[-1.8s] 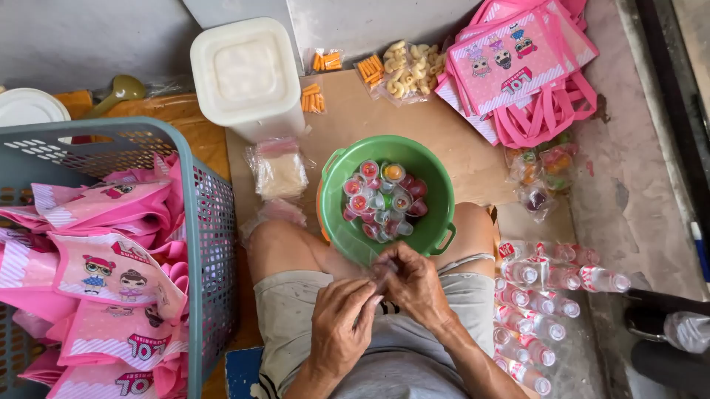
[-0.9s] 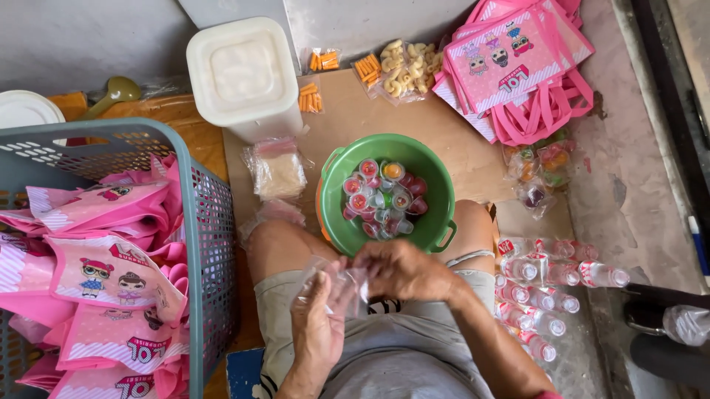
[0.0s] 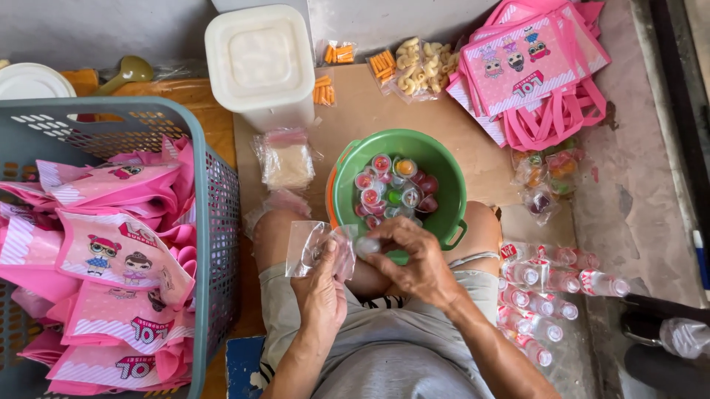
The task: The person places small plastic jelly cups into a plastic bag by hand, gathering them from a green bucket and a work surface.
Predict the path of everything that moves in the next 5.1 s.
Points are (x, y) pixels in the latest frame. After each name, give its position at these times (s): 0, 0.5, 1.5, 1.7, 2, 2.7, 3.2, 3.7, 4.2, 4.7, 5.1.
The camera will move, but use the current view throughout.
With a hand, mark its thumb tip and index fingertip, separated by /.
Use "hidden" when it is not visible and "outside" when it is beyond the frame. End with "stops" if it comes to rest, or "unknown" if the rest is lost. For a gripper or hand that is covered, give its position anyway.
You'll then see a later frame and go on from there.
clear plastic zip bag: (321, 250) (323, 258) (327, 236) (333, 233) (342, 233) (353, 248) (353, 251) (353, 254) (356, 256) (355, 258) (353, 264)
white jelly cup: (367, 246) (330, 254) (341, 242) (349, 240) (353, 235) (361, 243) (361, 243) (355, 243) (354, 247) (349, 247) (343, 254)
white jelly cup: hidden hidden (360, 236) (364, 254) (365, 256) (379, 253) (373, 267) (377, 263) (375, 266) (377, 264) (369, 272)
left hand: (334, 243)/(325, 235) (335, 258)/(318, 240) (359, 253)/(354, 238) (362, 256)/(356, 231) (347, 244)/(359, 226) (366, 252)/(351, 229) (362, 252)/(349, 235) (358, 250)/(342, 233) (371, 257)/(349, 228) (349, 253)/(335, 231) (362, 264)/(338, 237)
right hand: (368, 255)/(368, 238) (369, 240)/(361, 233) (365, 266)/(364, 247) (361, 270)/(360, 251) (367, 267)/(365, 249) (379, 259)/(373, 260) (376, 279)/(380, 284) (379, 273)/(375, 250) (379, 263)/(369, 269) (389, 260)/(372, 253) (385, 270)/(356, 260)

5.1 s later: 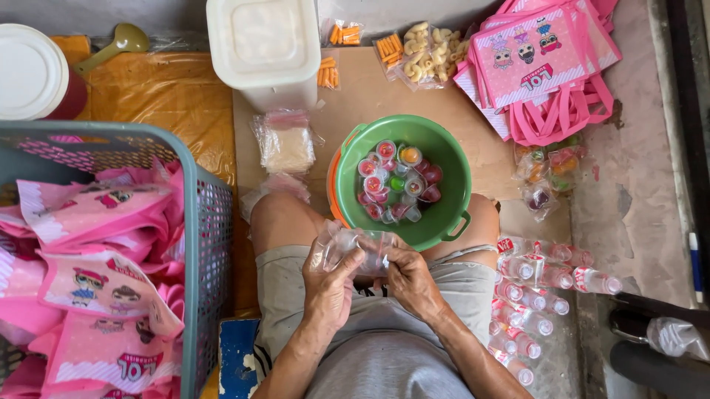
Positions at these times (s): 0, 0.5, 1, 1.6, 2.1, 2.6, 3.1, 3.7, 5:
clear plastic zip bag: (355, 250) (354, 248) (354, 247) (360, 249) (349, 246) (360, 244) (364, 244) (366, 250) (352, 236)
white jelly cup: (345, 239) (345, 233) (341, 235) (346, 234) (330, 229) (342, 225) (343, 231) (346, 234) (327, 238)
white jelly cup: (372, 259) (365, 265) (365, 261) (366, 262) (357, 256) (363, 256) (358, 251) hidden hidden
pink jelly cup: hidden hidden hidden hidden hidden hidden hidden (384, 186) (385, 227)
left hand: (365, 250)/(341, 222) (355, 243)/(341, 218) (348, 242)/(337, 217) (359, 247)/(349, 217) (343, 237)/(342, 216) (357, 237)/(355, 210) (336, 231)/(335, 209) (342, 235)/(344, 215) (345, 238)/(328, 215)
right hand: (388, 258)/(359, 247) (381, 261)/(359, 254) (385, 253)/(375, 249) (384, 266)/(363, 235) (380, 259)/(369, 251) (375, 257)/(370, 259) (387, 257)/(376, 260) (392, 267)/(402, 284) (393, 224)/(388, 228)

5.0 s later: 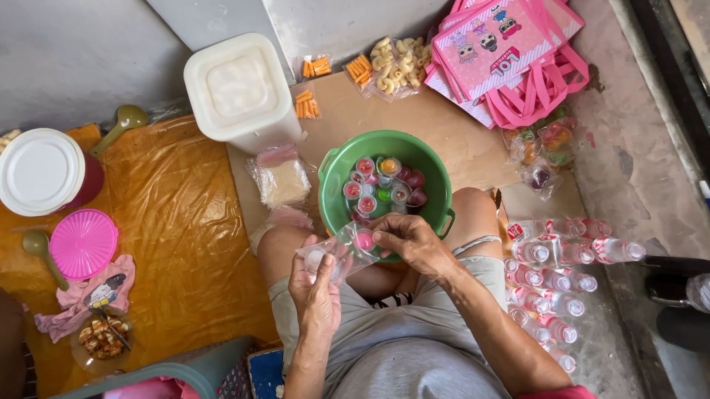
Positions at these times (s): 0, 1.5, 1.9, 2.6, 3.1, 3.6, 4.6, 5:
clear plastic zip bag: (338, 254) (326, 255) (331, 257) (333, 259) (332, 259) (352, 257) (367, 253) (367, 256)
white jelly cup: (316, 260) (303, 261) (307, 265) (311, 264) (312, 264) (340, 277) hidden hidden
pink jelly cup: (364, 239) (321, 251) (325, 256) (330, 256) (332, 253) (343, 260) (361, 257) (361, 257)
pink jelly cup: (366, 205) (369, 225) (360, 243) (354, 258) (348, 260) (362, 262) (376, 254) (375, 254)
left hand: (332, 257)/(315, 238) (324, 257)/(306, 242) (328, 260)/(311, 245) (331, 259)/(312, 245) (329, 261)/(317, 243) (327, 269)/(330, 245) (356, 240)/(360, 241) (356, 239)/(360, 240)
right hand: (372, 236)/(369, 240) (373, 235)/(367, 215) (365, 249)/(353, 234) (361, 247)/(360, 252) (358, 259)/(356, 263) (368, 249)/(371, 248) (382, 234)/(391, 220) (375, 237)/(385, 221)

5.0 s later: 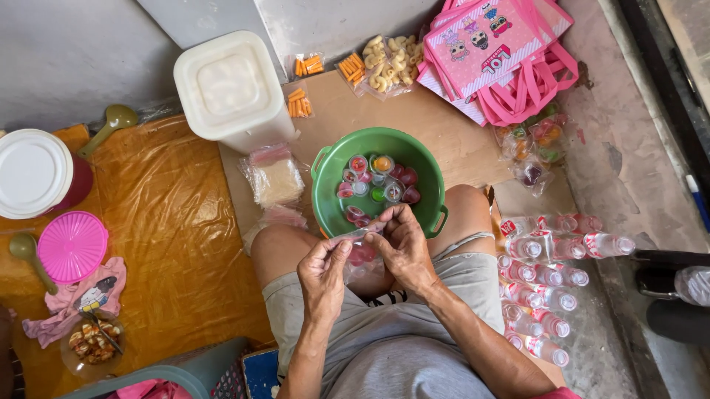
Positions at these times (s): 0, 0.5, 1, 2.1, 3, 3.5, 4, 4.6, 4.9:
clear plastic zip bag: (361, 254) (363, 252) (363, 254) (357, 251) (533, 188) (482, 142) stops
pink jelly cup: (355, 255) (358, 255) (360, 257) (356, 257) (539, 183) hidden hidden hidden hidden
pink jelly cup: (368, 252) (371, 251) (372, 252) (370, 251) (552, 188) hidden hidden hidden hidden
clear plastic zip bag: hidden hidden hidden hidden hidden hidden hidden (258, 214) (244, 207)
left hand: (349, 237)/(354, 238) (353, 239)/(358, 240) (369, 243)/(346, 215) (331, 248)/(325, 239) (289, 225)/(282, 215) (241, 242)/(239, 238) (247, 220)/(240, 216) (240, 217)/(241, 211) (223, 212)/(226, 208)
right hand: (368, 235)/(379, 219) (370, 237)/(387, 219) (374, 232)/(388, 223) (377, 227)/(397, 228) (569, 183)/(563, 186) (550, 212)/(547, 211) (505, 290)/(506, 290) (502, 296)/(503, 297) (500, 267)/(500, 261)

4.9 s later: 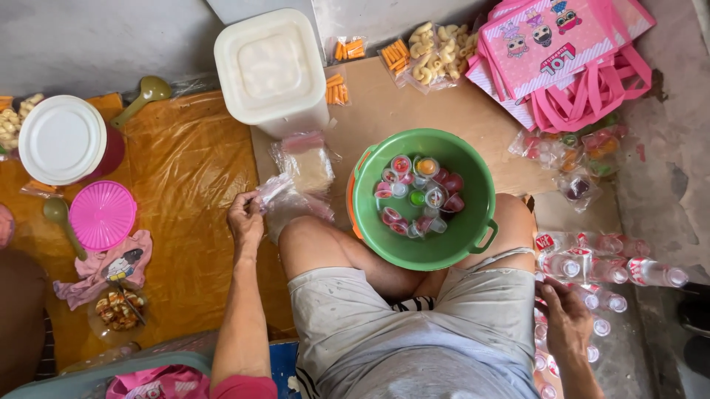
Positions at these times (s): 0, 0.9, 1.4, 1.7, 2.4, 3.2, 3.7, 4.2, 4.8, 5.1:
clear plastic zip bag: (277, 195) (279, 214) (299, 220) (354, 276) (427, 257) (414, 239) (415, 261) (432, 288) (423, 286) (418, 283)
spare clear plastic bag: hidden hidden (302, 223) (347, 273) (281, 222) stops
left hand: (256, 199)/(260, 195) (263, 219)/(264, 219) (279, 217)/(286, 209) (338, 258)/(347, 254) (273, 233)/(270, 233) (319, 238)/(306, 240) (415, 285)/(396, 282) (444, 295)/(428, 288) (445, 296)/(431, 288) (434, 298)/(432, 278)
right hand: (546, 288)/(546, 280) (541, 295)/(539, 292) (484, 280)/(483, 276) (385, 271)/(381, 275) (459, 276)/(454, 267) (417, 272)/(428, 280) (422, 315)/(429, 288) (449, 298)/(444, 293) (440, 312)/(434, 291) (442, 291)/(435, 280)

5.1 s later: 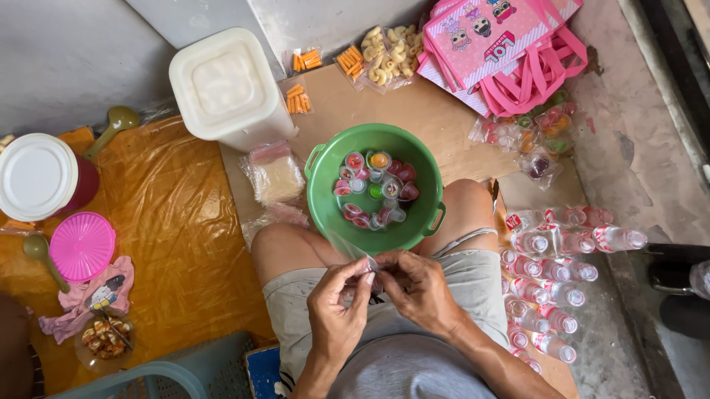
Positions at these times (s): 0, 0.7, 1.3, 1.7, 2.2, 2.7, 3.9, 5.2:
clear plastic zip bag: (355, 266) (370, 264) (295, 255) (285, 253) (300, 247) (298, 250) (306, 247) (305, 249)
green jelly cup: (375, 191) (375, 191) (375, 191) (362, 200) (350, 240) (316, 242) (328, 239) (320, 240)
left hand: (371, 278)/(367, 259) (341, 299)/(368, 296) (313, 247)/(313, 241) (298, 235)/(303, 242) (326, 240)/(317, 234) (322, 244)/(308, 234) (335, 246)/(322, 226) (322, 240)/(339, 233)
right hand: (380, 271)/(372, 262) (375, 249)/(370, 257) (386, 190)/(381, 192) (362, 205)/(363, 198) (342, 255)/(334, 239) (363, 161)/(363, 160) (345, 259)/(335, 236) (338, 263)/(329, 249)

